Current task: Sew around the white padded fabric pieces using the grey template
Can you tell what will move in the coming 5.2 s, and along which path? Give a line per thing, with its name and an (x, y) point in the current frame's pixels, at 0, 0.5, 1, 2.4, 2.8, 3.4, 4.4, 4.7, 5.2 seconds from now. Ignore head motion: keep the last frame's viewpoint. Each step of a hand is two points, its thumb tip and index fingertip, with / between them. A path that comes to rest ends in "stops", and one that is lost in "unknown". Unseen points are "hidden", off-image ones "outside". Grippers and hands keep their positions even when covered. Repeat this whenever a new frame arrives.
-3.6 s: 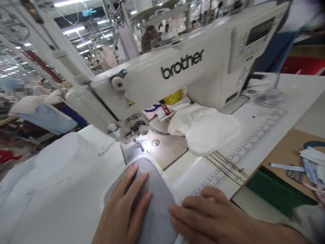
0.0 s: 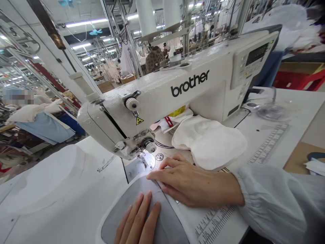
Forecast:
grey template on white padded fabric piece: (142, 217) (148, 221) (144, 225) (149, 229) (133, 201) (128, 181) (127, 182) (125, 181) (122, 182)
right hand: (164, 187)/(149, 182) (164, 188)/(150, 180) (164, 188)/(150, 180) (171, 221)/(170, 207) (166, 213)/(165, 202) (153, 184)/(154, 184) (152, 183)/(156, 182) (153, 183)/(157, 182) (153, 184)/(153, 174)

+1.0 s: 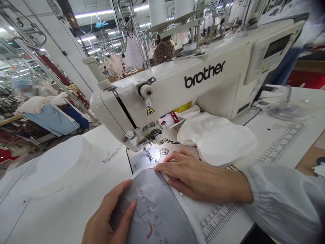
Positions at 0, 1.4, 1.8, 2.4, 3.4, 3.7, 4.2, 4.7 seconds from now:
grey template on white padded fabric piece: (150, 213) (153, 218) (138, 191) (133, 172) (132, 173) (131, 172) (128, 172) (124, 173)
right hand: (169, 180)/(155, 172) (176, 212)/(175, 199) (171, 204)/(170, 194) (158, 176)/(159, 176) (157, 175)/(161, 174) (158, 175)/(162, 175) (158, 177)/(157, 167) (157, 176)/(158, 167)

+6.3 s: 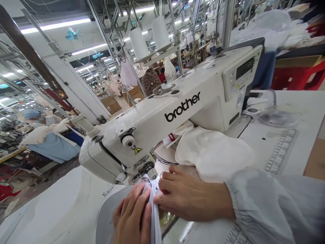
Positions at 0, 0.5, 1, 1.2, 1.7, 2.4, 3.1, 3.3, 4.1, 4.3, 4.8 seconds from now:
grey template on white padded fabric piece: (127, 217) (130, 217) (131, 219) (130, 217) (130, 217) (126, 216) (123, 217) (120, 220) (118, 221) (119, 222) (121, 222)
left hand: (143, 205)/(148, 188) (144, 206)/(147, 186) (144, 203)/(145, 184) (146, 197)/(142, 182) (144, 197)/(142, 182) (142, 192)/(141, 181) (143, 201)/(148, 189) (142, 197)/(147, 186) (140, 199)/(147, 187) stops
right hand: (160, 203)/(167, 203) (169, 209)/(167, 211) (167, 201)/(168, 204) (165, 195)/(169, 198) (169, 201)/(166, 203) (166, 195)/(162, 197) (164, 199)/(163, 202) (164, 197)/(161, 199) stops

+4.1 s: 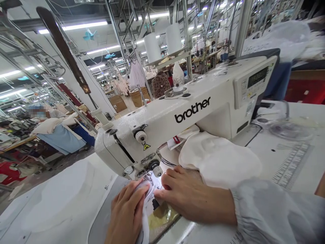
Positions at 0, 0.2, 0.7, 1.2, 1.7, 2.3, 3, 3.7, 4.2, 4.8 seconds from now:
grey template on white padded fabric piece: (119, 213) (120, 215) (122, 215) (124, 214) (127, 214) (136, 218) (142, 218) (147, 221) (149, 224) (150, 223)
left hand: (141, 196)/(148, 185) (140, 197)/(148, 184) (140, 197)/(148, 184) (140, 198)/(148, 186) (139, 198)/(147, 184) (145, 201)/(149, 186) (145, 198)/(147, 184) (145, 203)/(149, 188) (148, 202)/(149, 187) (151, 199)/(148, 185)
right hand: (166, 196)/(162, 198) (166, 196)/(163, 198) (166, 195)/(164, 198) (166, 196)/(163, 198) (166, 195)/(163, 198) (161, 206)/(162, 198) (159, 196)/(163, 194) (162, 204)/(166, 202) (164, 199)/(164, 200) (165, 192)/(164, 194)

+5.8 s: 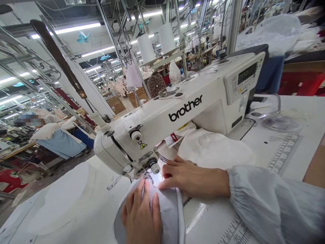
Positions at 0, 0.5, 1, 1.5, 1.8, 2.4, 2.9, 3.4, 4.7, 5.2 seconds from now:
grey template on white padded fabric piece: (148, 214) (147, 211) (145, 209) (143, 207) (143, 206) (142, 204) (141, 205) (140, 206) (137, 200) (137, 197)
left hand: (149, 192)/(148, 182) (147, 190)/(147, 180) (148, 189)/(147, 180) (147, 188)/(146, 178) (147, 187)/(146, 179) (147, 189)/(145, 179) (146, 188)/(146, 179) (144, 188)/(144, 178) (145, 186)/(145, 180) (147, 189)/(144, 180)
right hand: (173, 186)/(162, 190) (170, 184)/(163, 189) (168, 183)/(164, 189) (167, 184)/(164, 188) (167, 183)/(164, 188) (168, 187)/(164, 189) (167, 187)/(164, 189) (164, 189)/(165, 189) (162, 204)/(164, 193) (164, 202)/(168, 198)

